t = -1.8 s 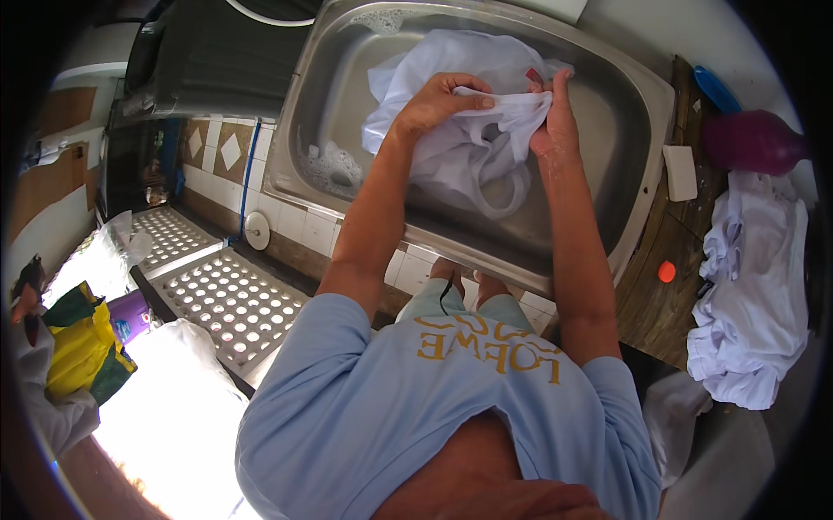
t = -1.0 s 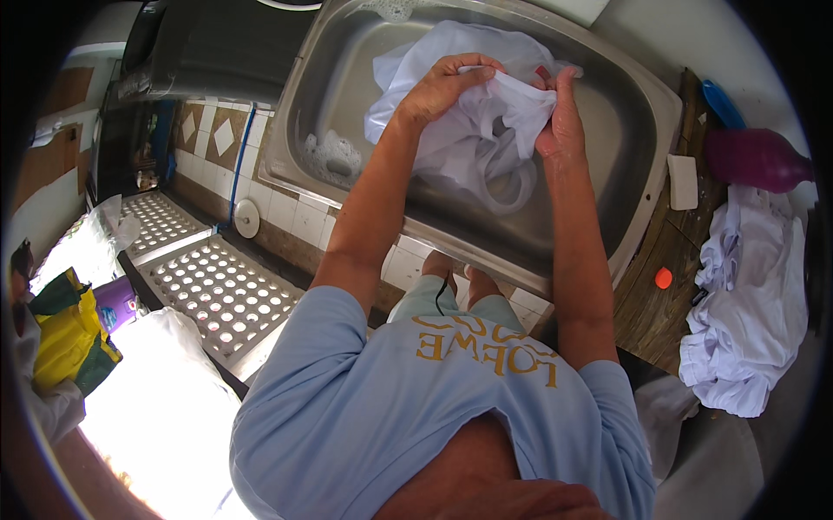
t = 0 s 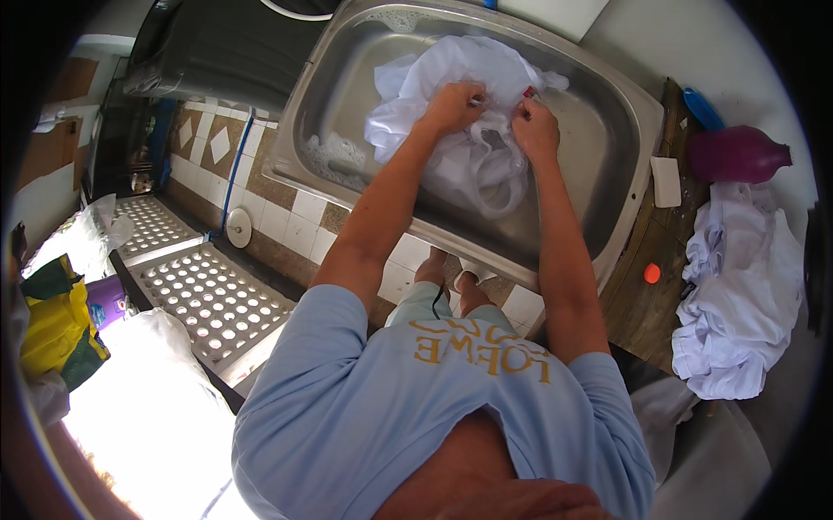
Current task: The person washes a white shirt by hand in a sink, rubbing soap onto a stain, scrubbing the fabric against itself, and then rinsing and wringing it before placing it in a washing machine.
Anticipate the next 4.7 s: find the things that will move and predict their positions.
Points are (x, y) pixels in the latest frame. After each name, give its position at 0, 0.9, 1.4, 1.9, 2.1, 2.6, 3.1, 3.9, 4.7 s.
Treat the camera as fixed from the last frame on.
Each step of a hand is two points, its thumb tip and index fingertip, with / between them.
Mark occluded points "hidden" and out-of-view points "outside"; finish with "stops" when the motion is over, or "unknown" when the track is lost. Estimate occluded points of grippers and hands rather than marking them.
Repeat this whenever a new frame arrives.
white Dickies tank top: (463, 127) (475, 123) (450, 107) (466, 111) (458, 104) (452, 106) (484, 135) (493, 64) (530, 59)
left hand: (485, 105)/(486, 99) (492, 84)/(492, 92) (551, 112)/(548, 112) (565, 124)/(559, 125) (545, 95)/(534, 97) (560, 110)/(554, 114) (583, 77)/(563, 73) (377, 15)/(381, 20) outside
right hand: (517, 117)/(518, 111) (540, 113)/(538, 110) (557, 110)/(539, 97) (574, 120)/(553, 114) (566, 110)/(546, 113) (563, 110)/(542, 100) (545, 97)/(537, 105) outside unknown

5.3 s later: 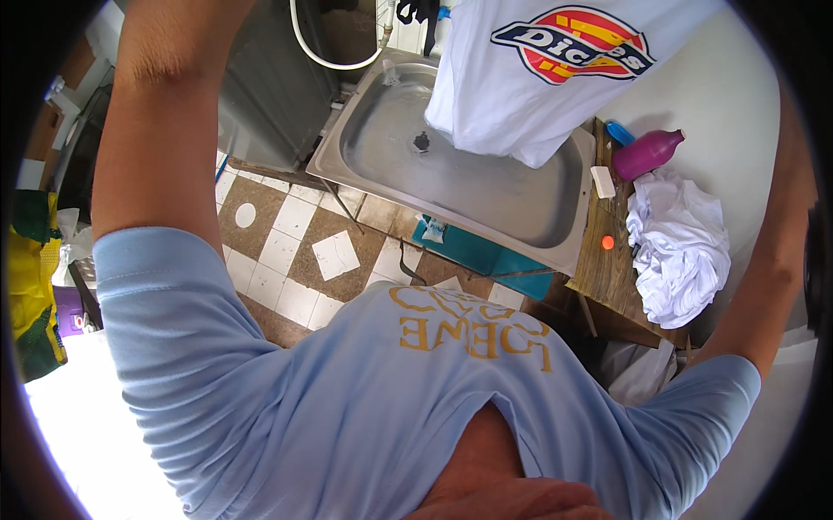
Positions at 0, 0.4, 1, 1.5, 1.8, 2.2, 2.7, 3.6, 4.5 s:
white Dickies tank top: (524, 93) (523, 88) (475, 168) (475, 149) (491, 154) (485, 152) (491, 147) (493, 165) (487, 174)

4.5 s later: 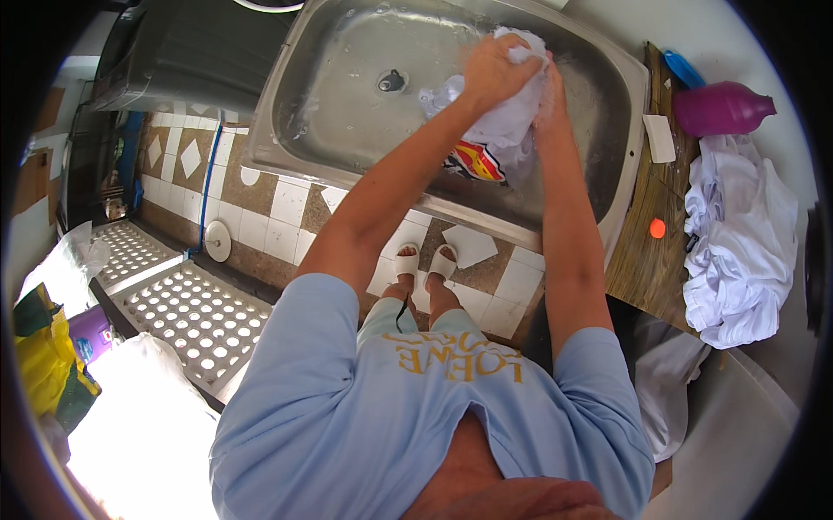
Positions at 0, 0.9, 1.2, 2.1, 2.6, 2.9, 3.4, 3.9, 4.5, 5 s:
white Dickies tank top: (501, 120) (484, 129) (504, 102) (497, 97) (484, 85) (508, 98) (630, 33) (514, 49) (544, 81) (527, 89)
left hand: (537, 66)/(526, 54) (493, 75)/(479, 46) (466, 52)/(454, 34) (533, 37)/(524, 5) (477, 122)/(470, 59) (510, 125)/(487, 50) (577, 41)/(569, 13) (617, 8)/outside (484, 48)/(510, 58) (464, 57)/(488, 74)
right hand: (540, 58)/(522, 51) (529, 92)/(547, 92) (629, 42)/(608, 45) (531, 50)/(547, 54) (509, 112)/(524, 95) (540, 56)/(548, 60) unknown

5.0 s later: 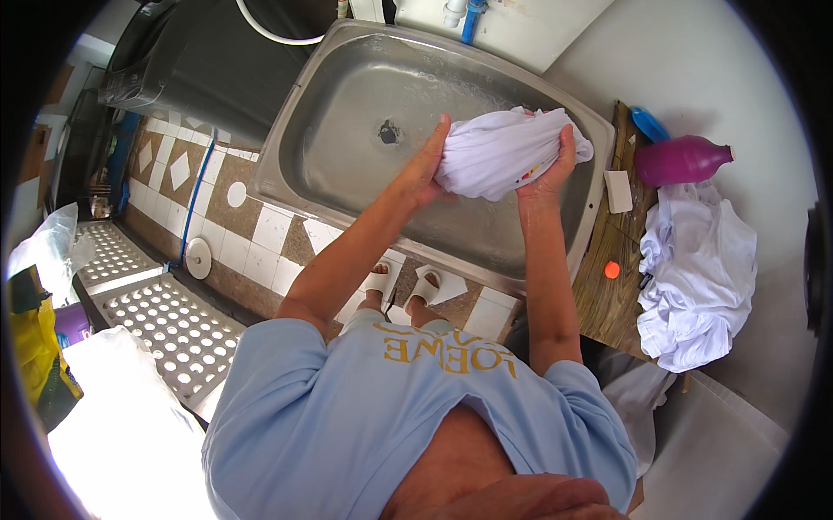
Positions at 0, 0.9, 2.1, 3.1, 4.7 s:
white Dickies tank top: (502, 152) (487, 157) (465, 165) (125, 181) hidden
left hand: (453, 121)/(471, 134) (492, 126)/(494, 118) (507, 211)/(512, 210) (79, 224)/(86, 223) unknown
right hand: (572, 129)/(542, 114) (527, 128)/(489, 116) (446, 158)/(458, 158) (135, 130)/(150, 112) unknown

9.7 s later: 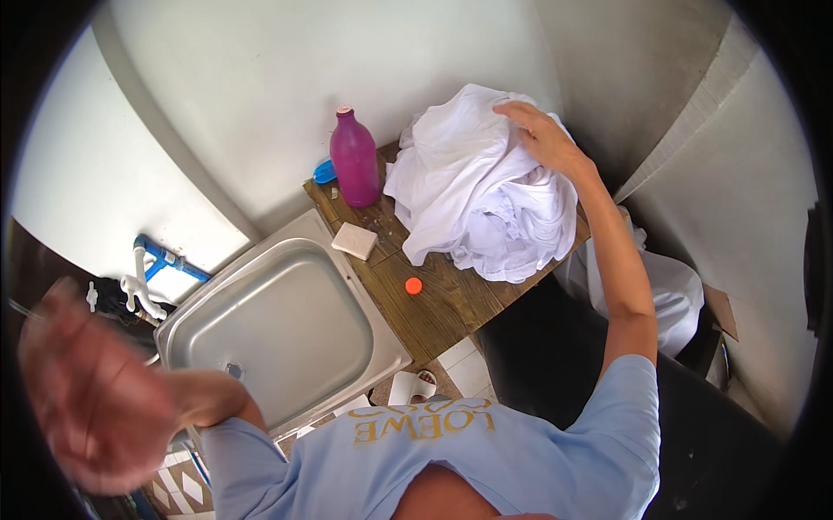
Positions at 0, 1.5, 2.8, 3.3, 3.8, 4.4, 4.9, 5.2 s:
white Dickies T-shirt: (466, 162) (382, 70) hidden outside outside outside outside outside

